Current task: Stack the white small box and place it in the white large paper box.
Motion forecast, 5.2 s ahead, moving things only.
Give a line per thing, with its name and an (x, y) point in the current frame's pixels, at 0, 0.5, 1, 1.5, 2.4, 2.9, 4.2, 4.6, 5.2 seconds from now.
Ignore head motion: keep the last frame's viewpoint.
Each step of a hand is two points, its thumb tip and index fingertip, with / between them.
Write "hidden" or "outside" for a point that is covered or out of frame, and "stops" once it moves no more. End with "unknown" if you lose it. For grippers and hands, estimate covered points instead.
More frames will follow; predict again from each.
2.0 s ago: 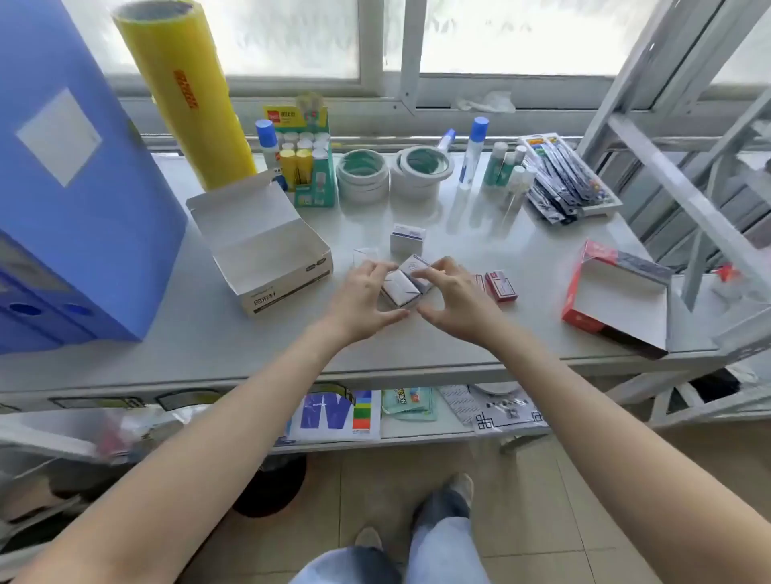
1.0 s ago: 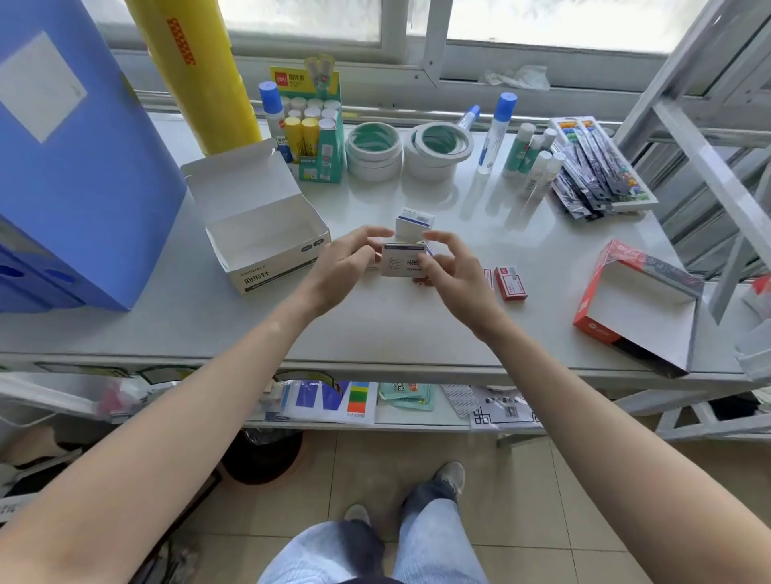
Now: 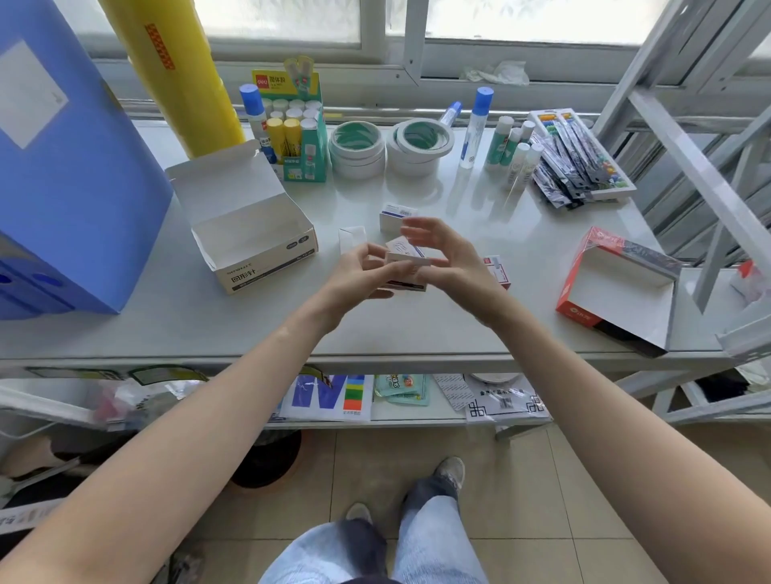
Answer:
small white paper clip box: (407, 276) (445, 251) (431, 248) (431, 257) (408, 271) (371, 230) (246, 252) stops
small white paper clip box: (402, 250) (408, 254) (404, 260) (404, 278) (402, 289) (361, 248) (248, 269) (246, 271) (257, 270)
large white lidded paper box: (255, 242) (255, 242) (255, 242) (255, 242) (255, 242) (254, 241) (290, 261) stops
left hand: (411, 262)/(397, 258) (396, 246)/(394, 243) (423, 283)/(393, 230) (410, 294)/(394, 245) (400, 295)/(393, 249) (307, 250)/(305, 215) (255, 278)/(244, 247) (255, 275)/(244, 248) (257, 284)/(238, 257)
right hand: (410, 275)/(399, 225) (428, 270)/(440, 246) (413, 264)/(426, 252) (419, 277)/(426, 253) (407, 290)/(411, 268) (365, 253)/(374, 233) (254, 271)/(256, 236) (261, 269)/(247, 239) (270, 270)/(277, 241)

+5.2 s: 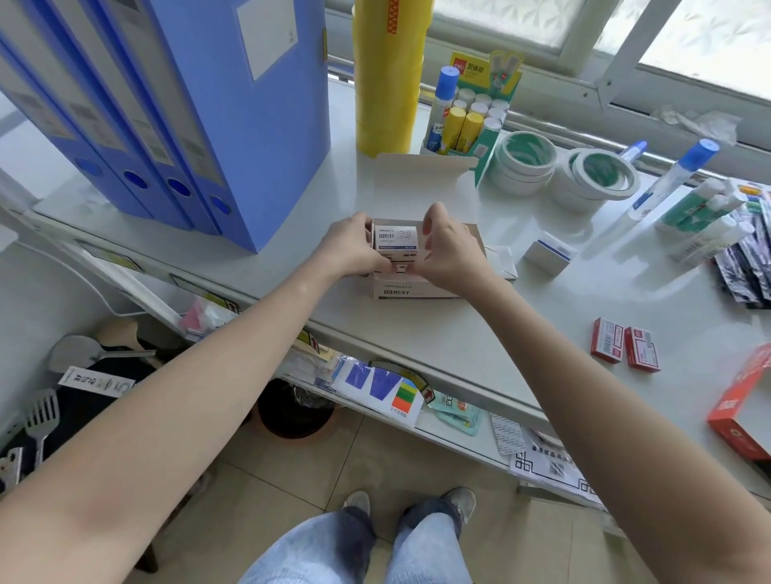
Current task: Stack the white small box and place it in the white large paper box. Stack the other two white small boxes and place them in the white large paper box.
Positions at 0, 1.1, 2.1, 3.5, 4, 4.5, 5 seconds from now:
small white paper clip box: (501, 261) (501, 261) hidden (567, 218) (552, 243) (553, 267) (551, 273)
small white paper clip box: (549, 253) (549, 253) (549, 253) (580, 238) (607, 233) (576, 243) (577, 248)
left hand: (393, 272)/(380, 238) (380, 258)/(392, 235) (402, 238)/(381, 180) (562, 203)/(555, 195) (545, 213)/(557, 236) (570, 216)/(579, 251) (570, 240)/(579, 253)
right hand: (408, 262)/(426, 236) (416, 258)/(409, 262) (437, 245)/(437, 248) (583, 257)/(578, 257) (606, 254)/(614, 226) (582, 268)/(578, 237) (576, 263)/(582, 199)

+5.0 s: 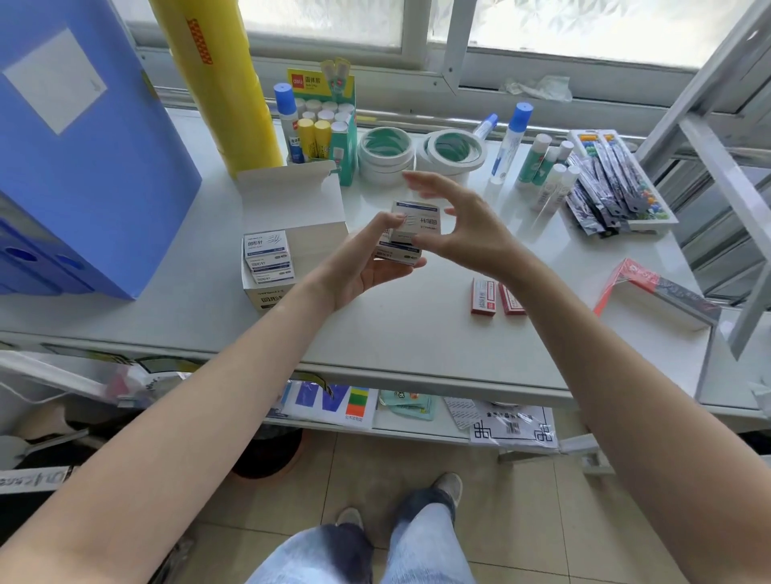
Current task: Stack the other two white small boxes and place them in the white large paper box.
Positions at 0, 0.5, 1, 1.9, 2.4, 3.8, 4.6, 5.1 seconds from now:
small white paper clip box: (398, 249) (402, 243) (390, 245) (330, 241) (314, 254) (312, 268) stops
small white paper clip box: (416, 222) (418, 225) (401, 224) (336, 216) (314, 233) (311, 244) (311, 243) (316, 247)
left hand: (404, 217)/(421, 226) (392, 195)/(422, 222) (389, 213)/(407, 219) (326, 212)/(354, 221) (277, 262)/(257, 223) (281, 271)/(263, 238) (279, 272)/(261, 239) (277, 260)/(258, 226)
right hand: (414, 236)/(404, 178) (395, 194)/(432, 205) (406, 178)/(413, 194) (323, 242)/(330, 209) (309, 257)/(316, 232) (323, 258)/(327, 239) (338, 248)/(324, 225) (339, 246)/(326, 222)

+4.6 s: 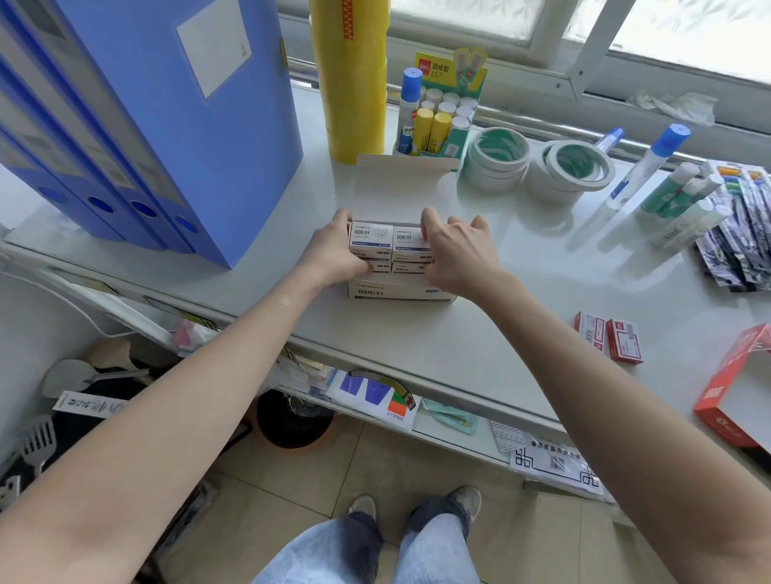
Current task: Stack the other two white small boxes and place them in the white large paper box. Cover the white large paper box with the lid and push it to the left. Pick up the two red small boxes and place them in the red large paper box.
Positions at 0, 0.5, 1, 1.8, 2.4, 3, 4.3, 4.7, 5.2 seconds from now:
large white lidded paper box: (401, 265) (403, 263) (408, 265) (402, 265) (407, 260) (368, 231) (330, 218) stops
left hand: (375, 267)/(361, 228) (377, 255)/(361, 215) (345, 246)/(363, 224) (372, 278)/(369, 251) (398, 286)/(353, 223) (356, 230)/(331, 211) (539, 283)/(534, 221) (595, 361)/(588, 299) (596, 355)/(592, 305)
right hand: (441, 253)/(430, 227) (443, 252)/(434, 224) (485, 244)/(486, 214) (461, 272)/(453, 259) (424, 283)/(457, 223) (380, 254)/(404, 228) (559, 287)/(584, 250) (624, 358)/(644, 325) (614, 358)/(625, 312)

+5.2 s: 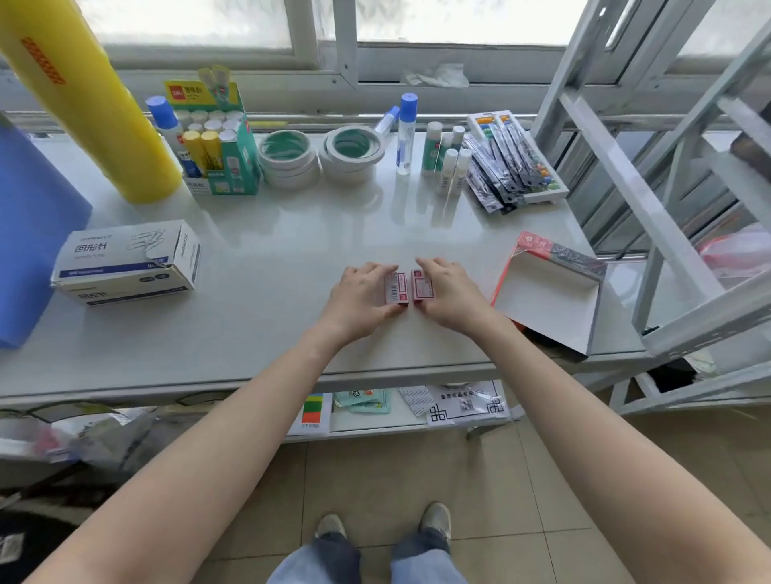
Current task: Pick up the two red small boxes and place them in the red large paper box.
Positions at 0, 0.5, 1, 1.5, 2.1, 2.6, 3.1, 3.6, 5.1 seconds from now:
small red staple box: (396, 288) (409, 264) (431, 256) (483, 276) (518, 260) (477, 263) (422, 274) (417, 277) (435, 278)
small red staple box: (422, 285) (472, 253) (492, 248) (547, 256) (556, 276) (510, 280) (445, 282) (438, 280) (477, 281)
large red and black open paper box: (548, 293) (548, 293) (548, 293) (548, 293) (548, 293) (510, 298) (460, 305) stops
left hand: (404, 302)/(393, 262) (393, 256)/(411, 253) (432, 262)/(443, 257) (481, 261)/(477, 269) (522, 258)/(510, 247) (479, 290)/(489, 263) (427, 304)/(432, 272) (423, 303)/(430, 270) (452, 285)/(419, 237)
right hand: (420, 299)/(420, 258) (442, 264)/(466, 238) (490, 253)/(485, 235) (510, 247)/(527, 247) (549, 292)/(565, 272) (508, 286)/(520, 274) (445, 286)/(475, 259) (441, 293)/(454, 278) (478, 287)/(503, 252)

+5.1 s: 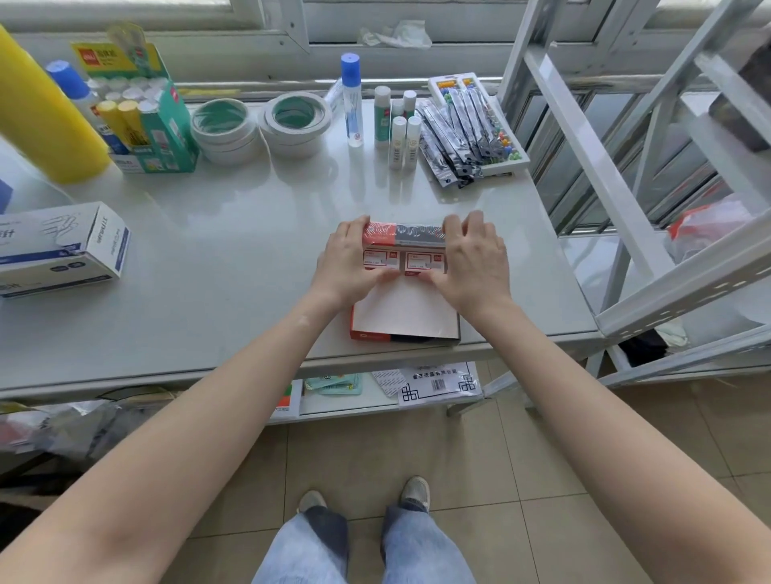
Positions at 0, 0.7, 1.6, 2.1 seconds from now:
small red staple box: (381, 259) (380, 258) (240, 245) (194, 247)
small red staple box: (423, 261) (419, 259) (279, 244) (226, 246)
large red and black open paper box: (406, 284) (406, 282) (257, 269) (200, 269)
left hand: (397, 266)/(365, 215) (387, 271)/(357, 212) (239, 276)/(220, 222) (184, 278)/(167, 226)
right hand: (424, 268)/(450, 230) (412, 265)/(452, 227) (314, 266)/(298, 242) (261, 267)/(249, 250)

